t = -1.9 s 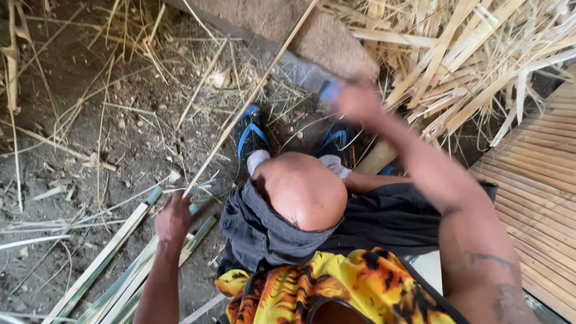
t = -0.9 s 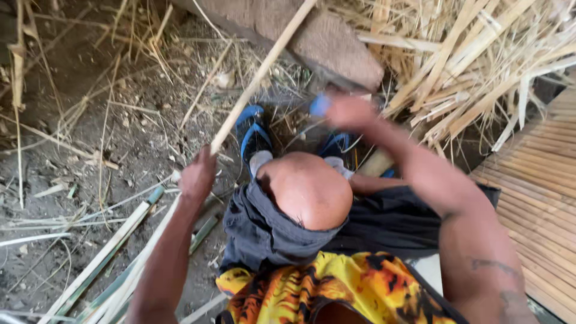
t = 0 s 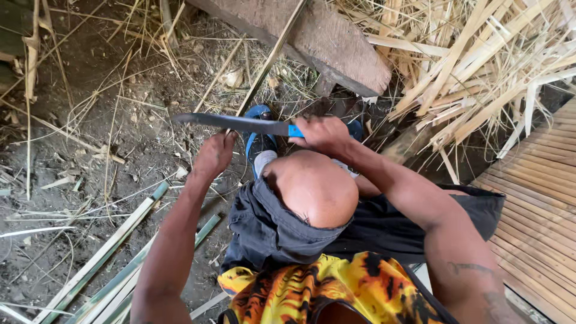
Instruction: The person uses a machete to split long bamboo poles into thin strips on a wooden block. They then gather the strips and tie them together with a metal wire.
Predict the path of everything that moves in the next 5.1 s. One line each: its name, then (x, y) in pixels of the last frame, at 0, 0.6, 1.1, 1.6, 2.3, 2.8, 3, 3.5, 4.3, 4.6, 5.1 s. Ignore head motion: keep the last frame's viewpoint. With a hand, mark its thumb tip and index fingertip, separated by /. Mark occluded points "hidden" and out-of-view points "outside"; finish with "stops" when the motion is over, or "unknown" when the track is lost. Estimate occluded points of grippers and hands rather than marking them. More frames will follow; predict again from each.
blue-handled machete: (248, 124) (354, 14) outside (444, 6) (393, 51) (401, 0) outside outside (332, 26) (343, 44) (368, 42)
long bamboo strip: (245, 103) (226, 120) (225, 121) (229, 129) (191, 100) (129, 64) (127, 53) (152, 49) (15, 58) (153, 12) (282, 10)
left hand: (230, 135)/(227, 139) (204, 160)/(201, 157) (186, 185)/(188, 184) (189, 185)/(190, 183) (173, 105)/(186, 103) (117, 80)/(111, 71) (117, 78)/(110, 71) (92, 87)/(85, 71) outside/(13, 36) (147, 86)/(170, 99) (259, 50)/(253, 65)
right hand: (300, 126)/(314, 111) (361, 62)/(379, 49) (407, 24)/(414, 35) (425, 28)/(432, 34) (380, 88)/(383, 94) (370, 26)/(372, 29) (362, 33)/(382, 4) (372, 6)/outside (336, 82)/(346, 64) (342, 94)/(351, 83) (352, 95)/(353, 98)

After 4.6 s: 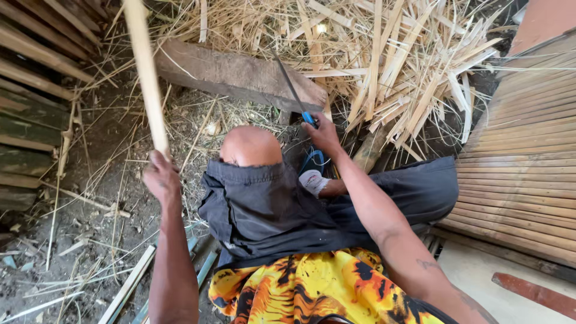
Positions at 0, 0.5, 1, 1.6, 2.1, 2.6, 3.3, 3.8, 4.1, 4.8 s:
blue-handled machete: (292, 88) (314, 84) (313, 84) (245, 120) (246, 138) (235, 122) (304, 52) (340, 32) (272, 78) (330, 41)
long bamboo strip: (151, 99) (244, 79) (238, 116) (250, 116) (240, 129) (220, 145) (225, 153) (216, 176) (220, 166) (221, 176)
left hand: (151, 149)/(170, 159) (232, 109)/(231, 122) (233, 132)/(234, 137) (238, 154)/(235, 158) (225, 178)/(222, 189) (214, 167)/(209, 170) (215, 176)/(210, 180) (185, 238)/(179, 239) (216, 190)/(205, 192) (194, 232)/(188, 229)
right hand: (304, 123)/(309, 114) (315, 125)/(317, 127) (317, 126)/(325, 121) (283, 139)/(293, 130) (290, 133)/(295, 123) (279, 121)/(287, 109) (313, 83)/(325, 82) (332, 60)/(348, 55) (298, 103)/(309, 98) (337, 71)/(344, 69)

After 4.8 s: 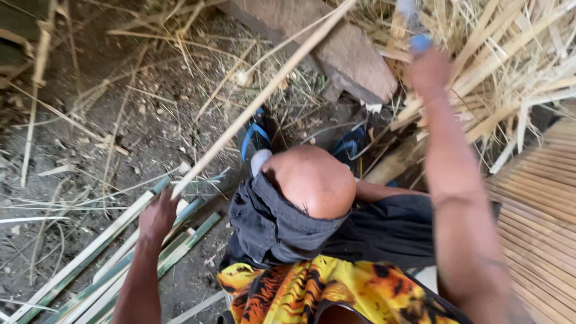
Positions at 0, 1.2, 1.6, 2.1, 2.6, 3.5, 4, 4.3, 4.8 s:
blue-handled machete: (411, 18) (351, 30) (337, 37) (429, 20) (370, 19) (251, 125) (293, 87) (385, 29) (379, 37)
long bamboo strip: (225, 138) (232, 125) (249, 113) (230, 121) (230, 122) (245, 123) (234, 136) (231, 131) (232, 141)
left hand: (181, 192)/(175, 187) (197, 176)/(192, 176) (287, 66)/(280, 60) (215, 151)/(208, 151) (218, 145)/(209, 150) (233, 146)/(228, 147) (228, 148)/(221, 151) (212, 162)/(206, 164) (203, 186)/(198, 174)
right hand: (401, 62)/(410, 61) (370, 66)/(387, 62) (349, 71)/(363, 72) (404, 43)/(413, 49) (364, 62)/(380, 60) (308, 131)/(321, 117) (337, 115)/(347, 103) (385, 61)/(396, 66) (382, 70)/(393, 71)

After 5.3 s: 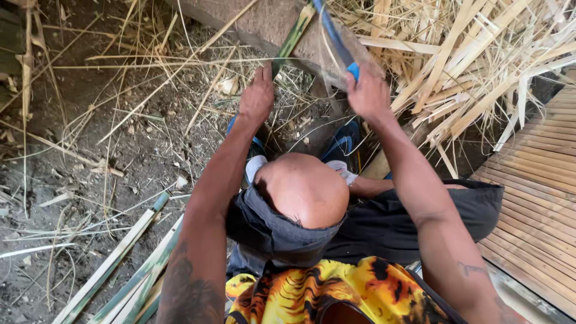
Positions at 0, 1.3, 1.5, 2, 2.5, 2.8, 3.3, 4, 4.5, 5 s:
blue-handled machete: (333, 34) (407, 11) (245, 123) (273, 62) (369, 3) (274, 81) (238, 129) (297, 47) (297, 94) (256, 90)
long bamboo strip: (275, 67) (238, 126) (243, 119) (226, 129) (257, 89) (266, 66) (250, 91) (256, 117) (245, 124) (254, 114)
left hand: (269, 87)/(264, 66) (201, 192)/(197, 190) (224, 155)/(223, 166) (217, 159)/(207, 150) (219, 148)/(212, 141) (214, 153)/(209, 151) (217, 149)/(219, 147) (242, 135)/(246, 150) (222, 158)/(223, 164) (215, 169)/(216, 186)
right hand: (346, 75)/(360, 70) (403, 47)/(414, 46) (301, 139)/(309, 126) (308, 106)/(320, 96) (377, 69)/(383, 69) (317, 114)/(324, 102) (291, 135)/(299, 124) (319, 108)/(332, 103) (308, 114)/(318, 112) (308, 94)/(323, 86)

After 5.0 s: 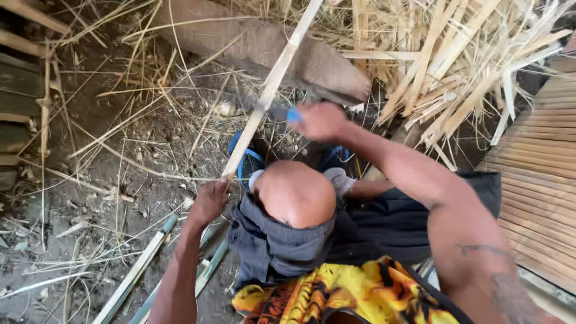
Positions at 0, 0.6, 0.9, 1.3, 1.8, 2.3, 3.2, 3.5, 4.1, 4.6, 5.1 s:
blue-handled machete: (252, 103) (246, 152) (382, 15) (292, 71) (247, 156) (261, 119) (368, 55) (379, 60) (250, 31) (364, 58) (521, 173)
long bamboo strip: (252, 126) (238, 135) (235, 145) (236, 152) (229, 143) (229, 134) (227, 140) (227, 140) outside (184, 126) (285, 87)
left hand: (221, 182)/(224, 199) (222, 176)/(222, 176) (218, 185)/(214, 182) (218, 184)/(219, 177) (218, 172)/(212, 166) (222, 153)/(221, 155) (246, 30)/(234, 20) (236, 39)/(210, 8) (2, 133)/outside (184, 141)/(171, 130) (257, 42)/(248, 42)
right hand: (301, 102)/(314, 93) (297, 146)/(304, 134) (367, 50)/(375, 60) (330, 106)/(342, 98) (309, 140)/(311, 127) (305, 127)/(313, 116) (372, 97)/(373, 109) (365, 110)/(372, 113) (266, 68)/(271, 62) (348, 100)/(362, 88) (537, 157)/(527, 155)

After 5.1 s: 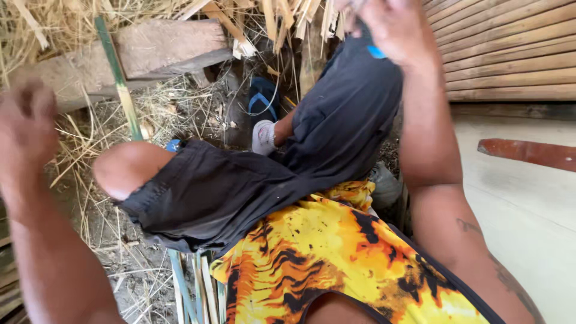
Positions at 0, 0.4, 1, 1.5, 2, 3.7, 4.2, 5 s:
blue-handled machete: (364, 31) (428, 3) (354, 61) (320, 45) (365, 85) (404, 70) (437, 46) outside
short thick bamboo pole: (312, 59) (312, 59) (312, 59) (326, 75) (377, 73) (382, 64) stops
flat metal wire: hidden hidden hidden (300, 51) (297, 67) hidden hidden outside
left hand: (47, 90)/(49, 93) (287, 44)/(286, 36) (294, 71)/(294, 64) (291, 65)/(290, 65) (287, 81)/(279, 56) unknown
right hand: (364, 4)/(355, 10) (420, 27)/(421, 24) (336, 92)/(349, 87) (317, 89)/(340, 79) (353, 96)/(362, 100) (384, 91)/(393, 89) (422, 65)/(439, 48) outside

